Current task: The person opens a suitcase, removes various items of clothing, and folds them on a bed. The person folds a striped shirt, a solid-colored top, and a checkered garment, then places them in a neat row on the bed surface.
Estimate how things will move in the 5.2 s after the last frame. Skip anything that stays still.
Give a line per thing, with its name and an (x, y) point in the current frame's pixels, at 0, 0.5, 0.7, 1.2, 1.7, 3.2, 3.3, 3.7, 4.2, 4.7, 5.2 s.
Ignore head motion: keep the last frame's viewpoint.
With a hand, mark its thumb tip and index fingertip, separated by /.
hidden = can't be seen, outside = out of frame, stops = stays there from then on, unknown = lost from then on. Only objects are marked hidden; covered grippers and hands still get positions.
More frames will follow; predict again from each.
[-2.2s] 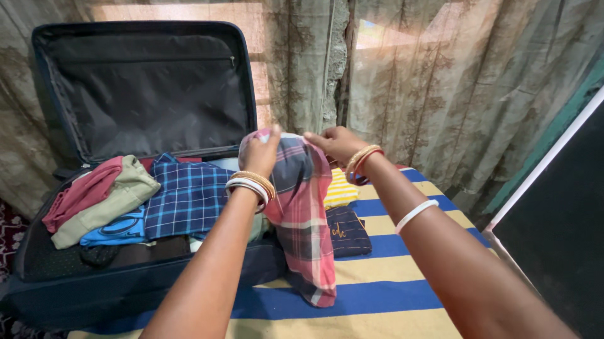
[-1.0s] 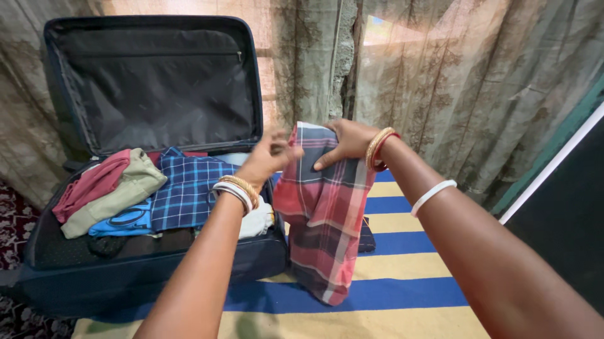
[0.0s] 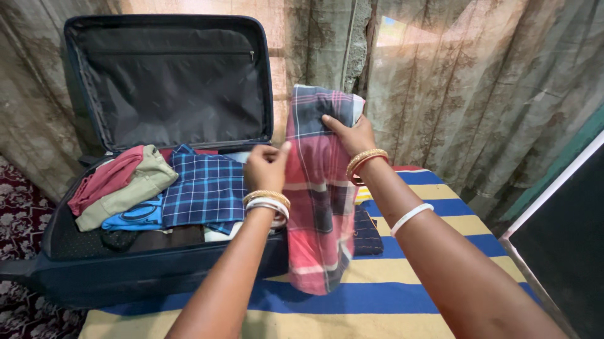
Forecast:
pink and gray plaid garment: (321, 186) (316, 184) (319, 185) (315, 185) (309, 202) (322, 179) (309, 176) (308, 202) (307, 182) (298, 198) (292, 186)
left hand: (290, 147)/(277, 156) (303, 165)/(291, 175) (312, 159)/(308, 175) (306, 148)/(276, 139) (292, 142)/(288, 146) (323, 195)/(311, 155) (308, 179)/(298, 157) (295, 163)/(296, 159) (269, 155)/(276, 162) (256, 151)/(278, 156) (251, 144)/(260, 139)
right hand: (326, 117)/(330, 112) (326, 119)/(336, 114) (331, 115)/(338, 111) (320, 121)/(318, 124) (309, 130)/(318, 126) (356, 137)/(316, 146) (345, 138)/(319, 152) (315, 162)/(316, 154) (340, 144)/(335, 147) (322, 141)/(330, 140) (308, 152)/(303, 156)

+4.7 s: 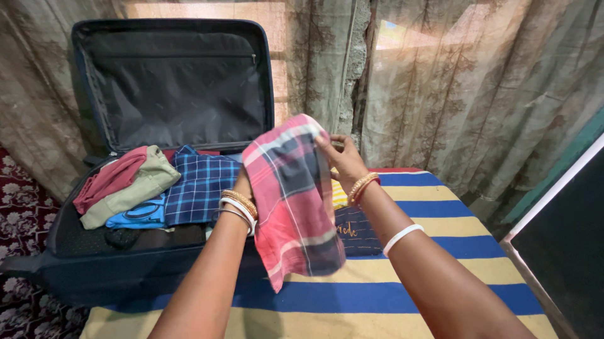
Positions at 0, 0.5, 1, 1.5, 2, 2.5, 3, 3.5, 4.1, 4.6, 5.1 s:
pink and gray plaid garment: (294, 198) (289, 186) (292, 186) (310, 176) (309, 174) (311, 184) (281, 138) (316, 151) (324, 142) (337, 167) (330, 192)
left hand: (254, 151)/(276, 156) (249, 144)/(258, 140) (267, 154)/(272, 149) (274, 156)/(266, 171) (280, 161)/(284, 159) (294, 159)/(294, 154) (275, 133)/(265, 131) (290, 148)/(307, 162) (317, 154)/(315, 152) (333, 179)/(318, 191) (337, 202)/(323, 178)
right hand: (318, 141)/(326, 140) (305, 152)/(300, 156) (309, 149)/(307, 145) (322, 138)/(325, 134) (324, 136)/(326, 133) (319, 140)/(315, 140) (328, 133)/(328, 153) (344, 126)/(324, 126) (360, 135)/(334, 148) (357, 171)/(353, 167) (342, 198)/(341, 197)

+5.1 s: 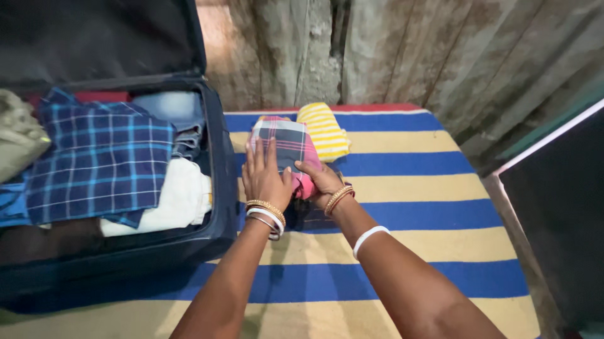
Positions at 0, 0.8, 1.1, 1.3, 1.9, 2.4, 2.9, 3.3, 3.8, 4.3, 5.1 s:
pink and gray plaid garment: (285, 153) (280, 180) (279, 181) (280, 190) stops
left hand: (290, 170)/(271, 138) (290, 204)/(278, 169) (292, 209)/(268, 158) (292, 214)/(270, 160) (295, 209)/(271, 161) (280, 174)/(258, 148) (240, 133)/(218, 125) (190, 132)/(170, 126) (71, 137)/(62, 128) outside (25, 153)/outside
right hand: (298, 164)/(297, 160) (293, 184)/(307, 170) (287, 180)/(284, 154) (287, 181)/(286, 156) (287, 182)/(290, 156) (289, 162)/(302, 142) (290, 124)/(294, 116) (254, 100)/(256, 101) (134, 114)/(145, 119) (1, 115)/(35, 121) outside

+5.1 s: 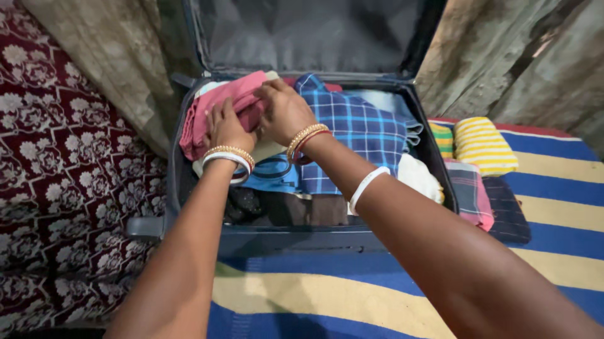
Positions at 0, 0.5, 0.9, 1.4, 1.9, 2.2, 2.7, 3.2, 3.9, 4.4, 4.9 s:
solid pink pants: (222, 108) (223, 111) (226, 103) (233, 119) (317, 135) (343, 146) (469, 135) (575, 172) (592, 229) (571, 215) (567, 206)
left hand: (263, 132)/(227, 97) (242, 122)/(231, 97) (241, 125)/(233, 105) (268, 132)/(262, 126) (295, 87)/(299, 93) (317, 92)/(328, 92) (509, 161)/(484, 145) (539, 127)/(513, 102) outside (601, 126)/(574, 123) (601, 112)/(551, 95)
right hand: (262, 110)/(256, 92) (260, 124)/(253, 77) (266, 129)/(255, 96) (288, 145)/(287, 110) (320, 112)/(348, 81) (363, 108)/(349, 119) (494, 101)/(464, 110) outside/(594, 133) outside outside outside

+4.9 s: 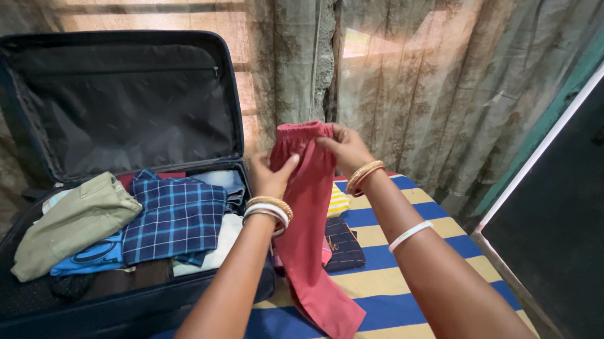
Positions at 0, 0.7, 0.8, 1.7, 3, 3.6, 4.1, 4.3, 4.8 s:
solid pink pants: (307, 221) (320, 205) (312, 202) (320, 213) (313, 204) (322, 204) (310, 205) stops
left hand: (295, 157)/(272, 153) (285, 143)/(301, 146) (274, 140)/(286, 141) (280, 162)/(280, 168) (307, 167)/(280, 117) (306, 173)/(302, 145) (292, 167)/(285, 161) (289, 167)/(282, 158) (304, 159)/(301, 155)
right hand: (315, 139)/(313, 134) (345, 132)/(315, 150) (336, 150)/(317, 166) (336, 150)/(329, 152) (333, 155)/(342, 127) (331, 161)/(328, 135) (329, 165)/(328, 157) (315, 160)/(317, 153) (310, 160)/(307, 156)

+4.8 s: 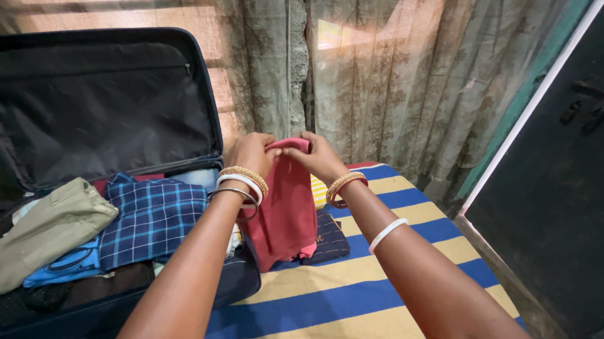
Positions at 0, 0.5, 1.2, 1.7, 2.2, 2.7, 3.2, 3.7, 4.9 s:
solid pink pants: (285, 200) (264, 174) (276, 199) (280, 193) (252, 191) (280, 167) (310, 188) (311, 214) (361, 197)
left hand: (279, 151)/(276, 148) (245, 117)/(243, 109) (227, 171)/(225, 179) (268, 161)/(275, 163) (232, 177)/(237, 181) (251, 166)/(257, 157) (267, 184)/(283, 195) (282, 202)/(285, 202) (341, 187)/(342, 188)
right hand: (286, 152)/(284, 148) (283, 200)/(282, 194) (303, 180)/(305, 184) (277, 152)/(274, 162) (256, 156)/(245, 173) (300, 150)/(288, 155) (326, 172)/(323, 167) (325, 195)/(319, 191) (376, 180)/(371, 183)

